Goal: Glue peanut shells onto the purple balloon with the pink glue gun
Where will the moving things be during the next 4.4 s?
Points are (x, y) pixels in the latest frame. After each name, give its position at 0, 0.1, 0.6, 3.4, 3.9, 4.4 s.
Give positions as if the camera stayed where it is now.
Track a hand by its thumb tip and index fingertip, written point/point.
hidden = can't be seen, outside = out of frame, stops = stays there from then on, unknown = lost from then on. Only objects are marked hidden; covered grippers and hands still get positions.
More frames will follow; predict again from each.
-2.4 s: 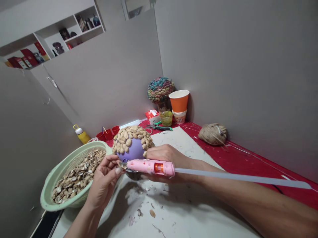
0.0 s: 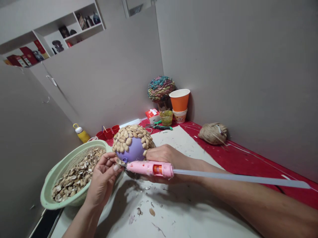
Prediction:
pink glue gun: (150, 169) (150, 169) (150, 169) (146, 120) (143, 120) (143, 120)
peanut shell: (119, 161) (119, 161) (119, 161) (127, 155) hidden hidden
left hand: (120, 164)/(115, 155) (119, 164)/(115, 154) (117, 163)/(113, 154) (127, 158)/(125, 154) (132, 145)/(137, 146) (136, 144)/(139, 148)
right hand: (143, 176)/(153, 170) (144, 176)/(153, 170) (144, 176)/(154, 170) (137, 127)/(131, 116) stops

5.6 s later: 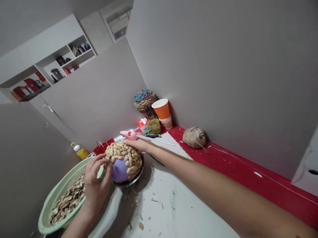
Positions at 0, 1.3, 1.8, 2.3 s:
left hand: (110, 165)/(111, 162) (116, 162)/(115, 161) (117, 159)/(111, 150) (117, 159)/(111, 150)

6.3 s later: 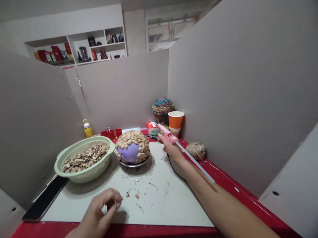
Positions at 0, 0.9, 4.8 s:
pink glue gun: (167, 134) (166, 137) (161, 144)
left hand: (118, 202)/(118, 209) (125, 180)/(132, 180) (82, 154)/(83, 152)
right hand: (159, 134)/(159, 140) (158, 137)/(161, 140) (151, 145)/(154, 144)

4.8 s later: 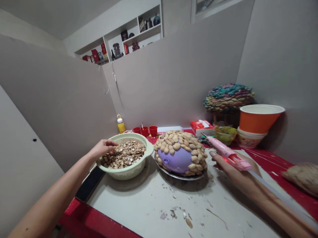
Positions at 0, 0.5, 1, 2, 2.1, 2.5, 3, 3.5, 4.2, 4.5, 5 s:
pink glue gun: (228, 154) hidden hidden (213, 174) (211, 176) (206, 188) (228, 177) (235, 160) (230, 177) (221, 172) (216, 172)

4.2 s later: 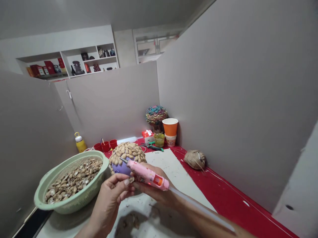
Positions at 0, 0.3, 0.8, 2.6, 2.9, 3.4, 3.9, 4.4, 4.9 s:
pink glue gun: (148, 175) (146, 173) (145, 173) (142, 175) (142, 175) (143, 174) (142, 174) (144, 171) (143, 172)
peanut shell: (132, 179) (131, 181) (132, 185) (131, 188) (131, 188) (131, 188) (130, 186) (130, 183) (132, 188)
left hand: (130, 179)/(129, 180) (131, 182)/(129, 181) (130, 184)/(129, 184) (131, 188)/(130, 182) (130, 189)/(129, 185) (131, 189)/(130, 184) (132, 187)/(129, 183) (130, 184)/(128, 180) (132, 189)/(131, 184)
right hand: (133, 183)/(133, 177) (132, 182)/(135, 179) (133, 182)/(132, 176) (130, 191)/(135, 190) (130, 192)/(134, 193) (130, 189)/(137, 191) (127, 188)/(135, 185) (130, 183)/(135, 181) (131, 189)/(135, 190)

